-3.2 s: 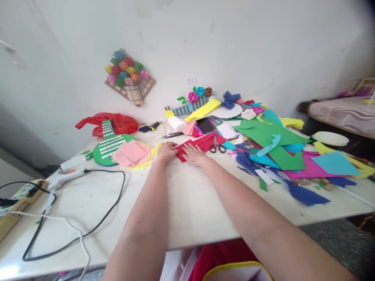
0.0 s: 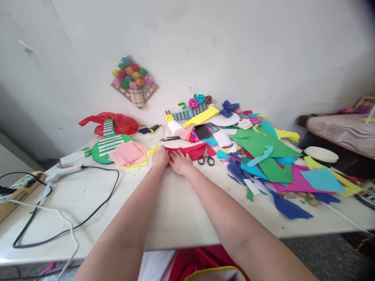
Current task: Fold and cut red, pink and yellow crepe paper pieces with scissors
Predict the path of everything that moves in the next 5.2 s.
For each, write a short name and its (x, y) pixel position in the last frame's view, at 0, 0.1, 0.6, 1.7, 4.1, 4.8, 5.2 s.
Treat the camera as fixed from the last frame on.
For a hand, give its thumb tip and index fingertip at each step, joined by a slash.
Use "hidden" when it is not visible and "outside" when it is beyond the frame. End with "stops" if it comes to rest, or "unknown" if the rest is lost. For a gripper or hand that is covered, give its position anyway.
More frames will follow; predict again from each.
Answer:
left hand: (168, 150)/(166, 150) (166, 150)/(164, 150) (164, 150)/(161, 147) (185, 160)/(180, 150) (183, 157)/(184, 151) (172, 153)/(174, 148) (174, 164)/(175, 157)
right hand: (170, 160)/(171, 153) (168, 161)/(170, 154) (165, 163)/(168, 155) (187, 156)/(182, 152) (186, 156)/(182, 155) (181, 156)/(180, 154) (181, 157)/(180, 155)

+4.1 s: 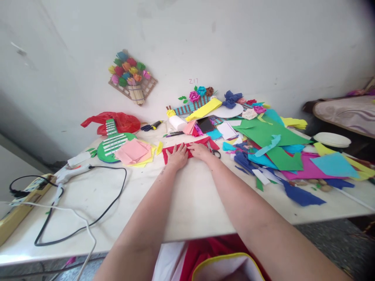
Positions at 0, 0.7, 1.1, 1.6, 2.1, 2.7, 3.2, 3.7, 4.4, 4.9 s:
left hand: (188, 152)/(189, 146) (177, 148)/(178, 143) (180, 159)/(180, 152) (176, 160)/(178, 156) (175, 159)/(177, 158) (178, 159)/(177, 157) (177, 158)/(177, 158) (177, 156)/(179, 153) (172, 143)/(174, 138) (184, 151)/(182, 146)
right hand: (192, 151)/(187, 149) (186, 151)/(185, 149) (186, 151)/(185, 149) (186, 151)/(186, 150) (190, 154)/(185, 147) (189, 153)/(186, 151) (190, 154)/(185, 151) (189, 152)/(187, 153) (184, 156)/(183, 152) (185, 155)/(184, 153)

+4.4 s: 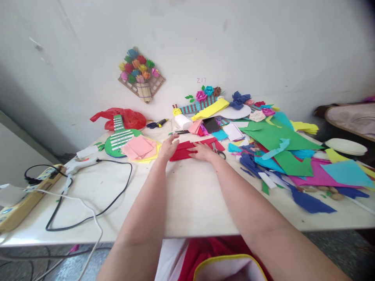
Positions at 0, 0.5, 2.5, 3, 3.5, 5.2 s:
left hand: (178, 141)/(179, 136) (189, 150)/(186, 145) (167, 139)/(169, 134) (184, 148)/(187, 143) (189, 151)/(189, 145) (192, 151)/(189, 145)
right hand: (188, 155)/(187, 151) (190, 154)/(188, 151) (189, 151)/(187, 148) (189, 152)/(186, 148) (201, 142)/(195, 139) (216, 152)/(215, 149)

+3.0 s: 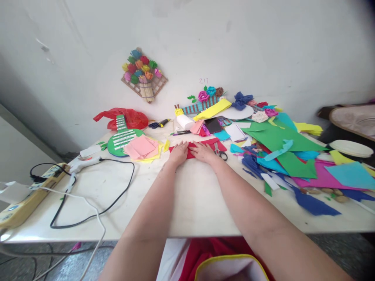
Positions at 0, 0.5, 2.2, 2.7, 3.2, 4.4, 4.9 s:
black-handled scissors: (219, 152) hidden (219, 154) (220, 140) (208, 134) (197, 138) (195, 140)
left hand: (186, 149)/(189, 143) (191, 151)/(191, 145) (194, 152)/(191, 145) (196, 152)/(191, 145) unknown
right hand: (191, 152)/(188, 148) (203, 143)/(197, 139) (218, 153)/(217, 150) (220, 143)/(221, 140) (204, 132)/(204, 132) (193, 138)/(195, 135) (192, 139)/(194, 138)

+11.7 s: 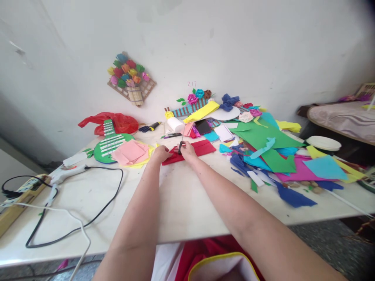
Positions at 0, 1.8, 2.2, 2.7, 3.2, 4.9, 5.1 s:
red crepe paper strip: (187, 151) (190, 150) (189, 150) (182, 143) (173, 135) (177, 132) (177, 133)
black-handled scissors: (180, 144) (186, 142) (187, 143) (189, 139) (187, 148) (184, 149) (184, 149)
left hand: (172, 156)/(169, 152) (181, 147)/(178, 149) (178, 150)/(176, 150) (171, 147)/(169, 147) (161, 142)/(159, 142) (166, 141)/(164, 141) (166, 141)/(164, 141)
right hand: (178, 145)/(179, 142) (183, 142)/(184, 139) (185, 141)/(187, 140) (185, 137)/(186, 140) (187, 147)/(184, 152) (182, 148)/(182, 155) (181, 148)/(182, 155)

